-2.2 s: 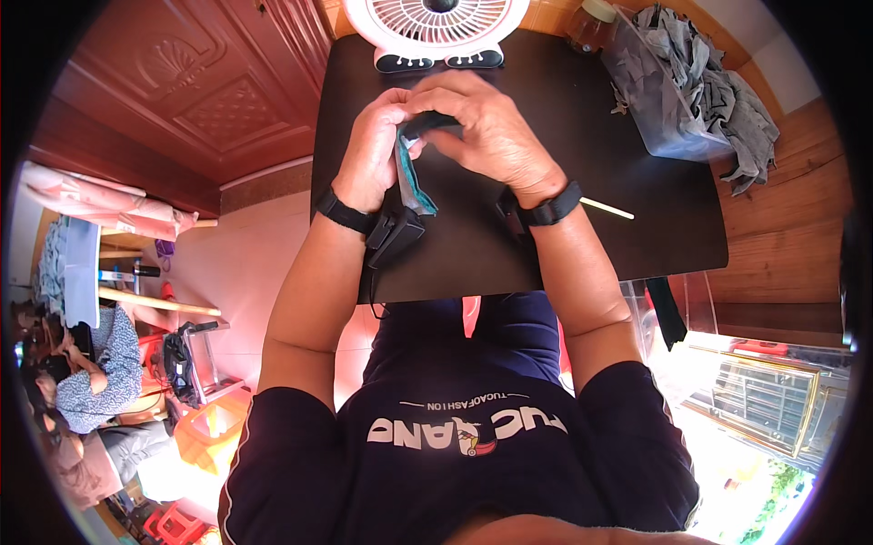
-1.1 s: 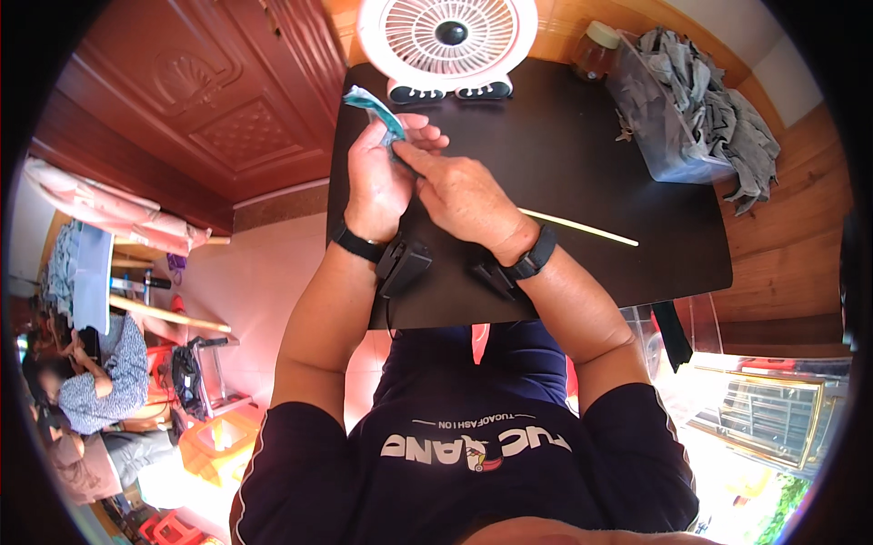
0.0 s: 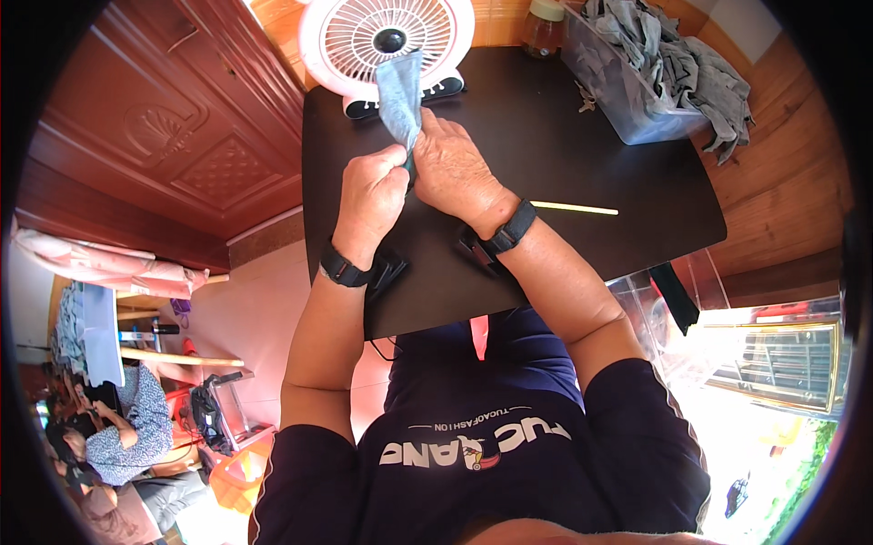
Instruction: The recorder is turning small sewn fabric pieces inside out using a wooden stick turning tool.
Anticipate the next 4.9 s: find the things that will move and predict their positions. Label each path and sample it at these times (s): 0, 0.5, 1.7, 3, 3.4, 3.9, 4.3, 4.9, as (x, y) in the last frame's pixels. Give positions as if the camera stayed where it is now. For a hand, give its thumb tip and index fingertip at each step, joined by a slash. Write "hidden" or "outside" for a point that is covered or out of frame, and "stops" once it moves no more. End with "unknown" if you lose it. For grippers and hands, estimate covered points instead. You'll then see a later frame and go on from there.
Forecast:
teal velvet fabric piece with grey reverse: (404, 116) (387, 135) (412, 137) (412, 181) (413, 195) (408, 190) (406, 161) (406, 149)
left hand: (400, 173)/(390, 177) (423, 180)/(429, 169) (395, 144)/(407, 134) (397, 163)/(407, 147) (401, 171)/(404, 170) (391, 173)/(392, 169) (381, 166)/(385, 159) (376, 163)/(381, 156)
right hand: (421, 165)/(404, 120) (397, 134)/(376, 135) (387, 163)/(375, 122) (417, 215)/(401, 171) (420, 220)/(403, 187) (412, 210)/(398, 185) (397, 185)/(390, 162) (398, 157)/(400, 145)

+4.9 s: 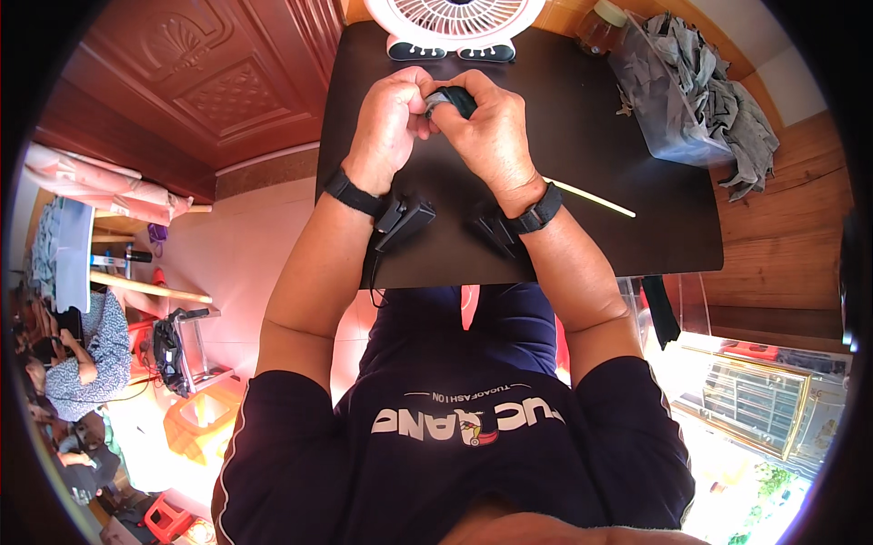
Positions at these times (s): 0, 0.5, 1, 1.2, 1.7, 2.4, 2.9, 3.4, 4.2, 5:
teal velvet fabric piece with grey reverse: (453, 98) (467, 89) (452, 107) (462, 101) (456, 89) (455, 102) (471, 82) (464, 83) (461, 81) (430, 116)
left hand: (418, 104)/(426, 99) (465, 100)/(457, 87) (438, 87)/(438, 97) (446, 80)/(449, 86) (455, 97)/(454, 96) (429, 94)/(439, 97) (444, 89)/(451, 85) (434, 81)/(435, 78) (444, 85)/(428, 82) (447, 81)/(453, 72)
right hand: (443, 104)/(446, 93) (461, 85)/(460, 83) (452, 106)/(440, 100) (459, 93)/(453, 85) (456, 86)/(449, 86) (448, 109)/(437, 98) (462, 88)/(470, 80) (453, 93)/(453, 79) (446, 94)/(457, 86) (464, 72)/(459, 74)

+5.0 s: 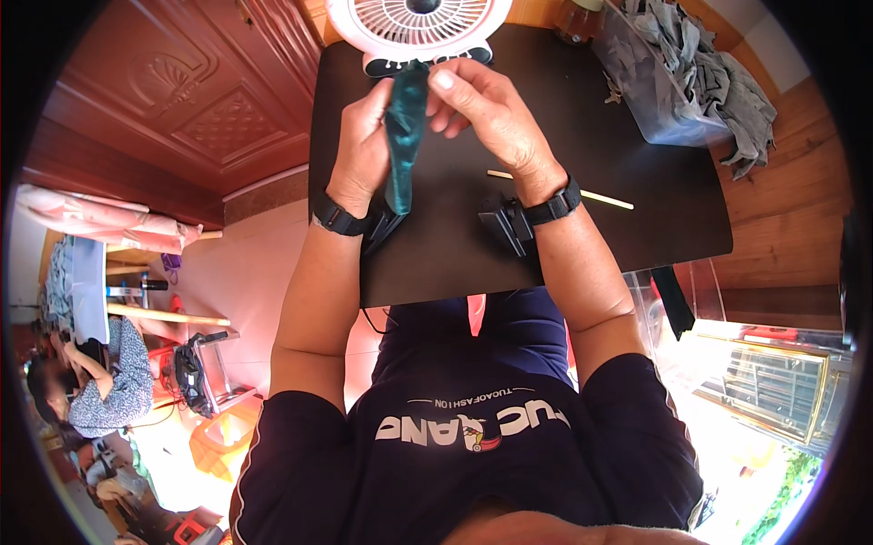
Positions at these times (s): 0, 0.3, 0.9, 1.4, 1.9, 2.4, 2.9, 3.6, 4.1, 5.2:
teal velvet fabric piece with grey reverse: (404, 134) (430, 108) (419, 101) (451, 94) (447, 116) (411, 127) (415, 131) (404, 124) (406, 128) (416, 133)
left hand: (416, 96)/(423, 85) (408, 110)/(411, 104) (398, 111)/(405, 92) (428, 118)/(434, 116) (418, 113)/(431, 92) (402, 103)/(409, 99) (411, 105)/(419, 104) (393, 95)/(407, 102) (386, 91)/(393, 95) (406, 102)/(409, 109)
right hand: (430, 85)/(428, 87) (447, 81)/(448, 69) (426, 91)/(427, 71) (469, 58)/(468, 53) (451, 78)/(456, 57) (441, 81)/(447, 65) (476, 54)/(478, 53) (441, 81)/(429, 82) (430, 87)/(424, 98) (424, 98)/(419, 106)

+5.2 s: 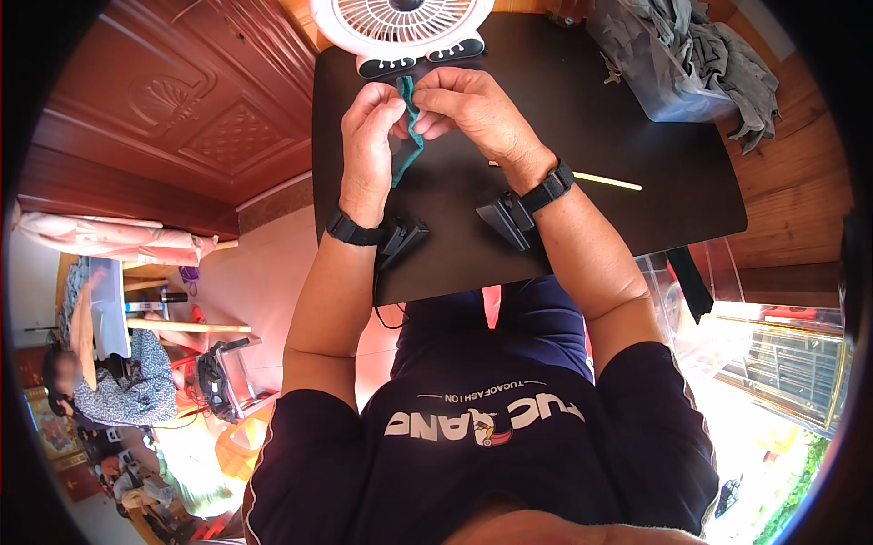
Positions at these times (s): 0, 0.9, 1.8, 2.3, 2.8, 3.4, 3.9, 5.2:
teal velvet fabric piece with grey reverse: (412, 129) (414, 123) (394, 119) (388, 114) (397, 110) (392, 119) (393, 121) (392, 140)
left hand: (398, 100)/(403, 107) (401, 106)/(405, 103) (377, 106)/(390, 90) (371, 109)/(378, 96) (382, 110)/(389, 96) (385, 111)/(390, 105) (383, 114)/(398, 104) (386, 113)/(395, 92)
right hand: (416, 94)/(413, 102) (421, 92)/(419, 101) (410, 104)/(419, 97) (398, 111)/(395, 102) (406, 108)/(406, 108) (407, 108)/(401, 98) (406, 116)/(404, 106) (410, 108)/(405, 99)

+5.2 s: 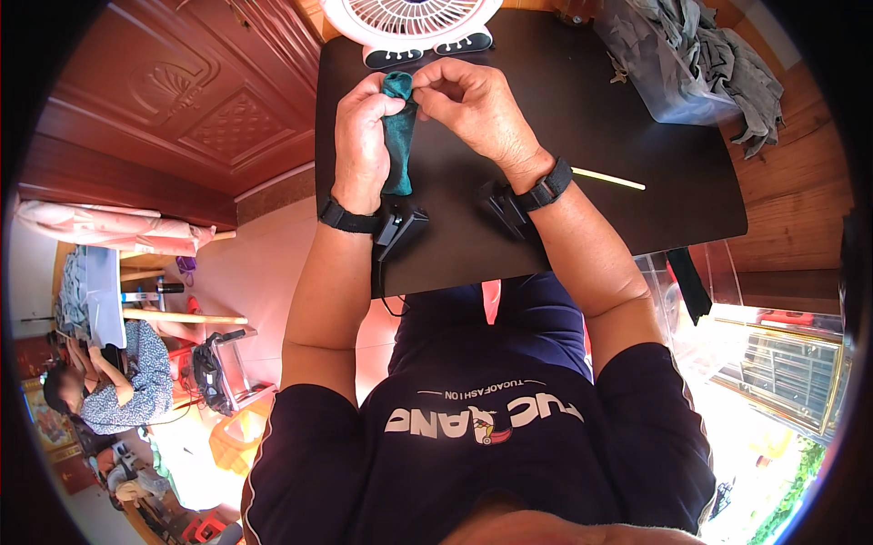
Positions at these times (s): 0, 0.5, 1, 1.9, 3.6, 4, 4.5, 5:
teal velvet fabric piece with grey reverse: (398, 131) (414, 125) (414, 129) (446, 128) (404, 93) (479, 132) (476, 202) (485, 219)
thin wooden stick: (582, 172) (582, 172) (582, 172) (582, 172) (464, 171) (535, 199) (544, 277) (542, 297)
left hand: (392, 104)/(403, 83) (411, 107)/(419, 105) (410, 98)/(415, 92) (439, 101)/(459, 123) (392, 100)/(421, 98) (464, 151)/(490, 143) (420, 174)/(448, 144) (441, 200)/(463, 177)
right hand: (417, 99)/(413, 90) (432, 108)/(427, 102) (422, 88)/(432, 78) (453, 65)/(438, 54) (485, 200)/(472, 202) (510, 199)/(500, 192) (518, 255)/(510, 237) (524, 266)/(509, 257)

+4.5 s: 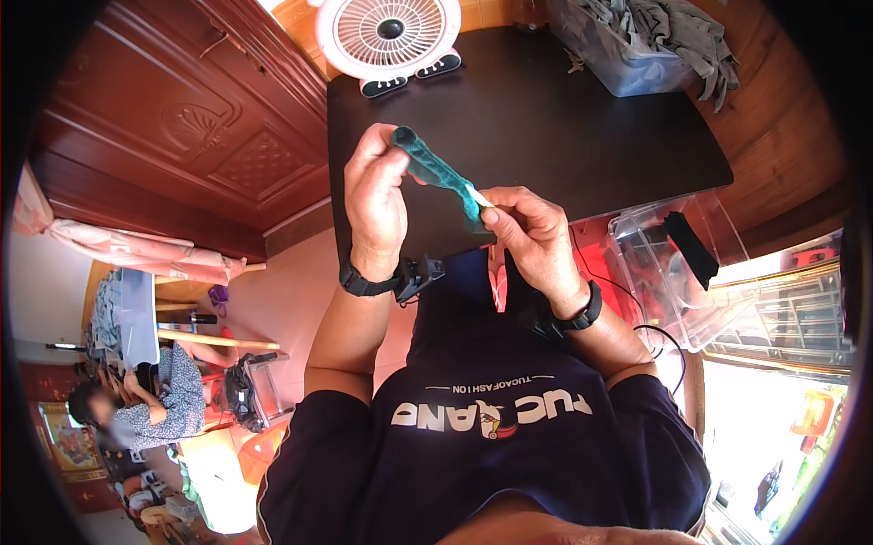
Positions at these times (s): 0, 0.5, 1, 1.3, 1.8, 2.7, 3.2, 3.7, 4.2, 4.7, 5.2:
teal velvet fabric piece with grey reverse: (441, 172) (451, 185) (440, 189) (454, 204) (446, 199) (446, 214) (449, 217) (454, 240) (452, 233) (456, 239) (453, 241)
thin wooden stick: (479, 198) (485, 211) (481, 215) (486, 225) (490, 216) (488, 231) (491, 231) (494, 234) (498, 237) (491, 245) (487, 247)
left hand: (394, 155)/(413, 133) (413, 173)/(429, 157) (399, 170)/(418, 164) (428, 190)/(446, 186) (418, 187)/(429, 188) (420, 204)/(435, 206) (426, 209)/(431, 212) (431, 227)/(431, 233) (432, 231)/(425, 242) (436, 234)/(427, 247) (437, 237)/(438, 248)
right hand: (487, 214)/(479, 202) (494, 223)/(480, 218) (489, 226)/(477, 224) (489, 232)/(477, 226) (491, 234)/(492, 225) (485, 245)/(487, 237) (486, 245)/(488, 239) (484, 256)/(485, 252) (492, 244)/(495, 240) (484, 256)/(487, 252) (479, 257)/(484, 251)

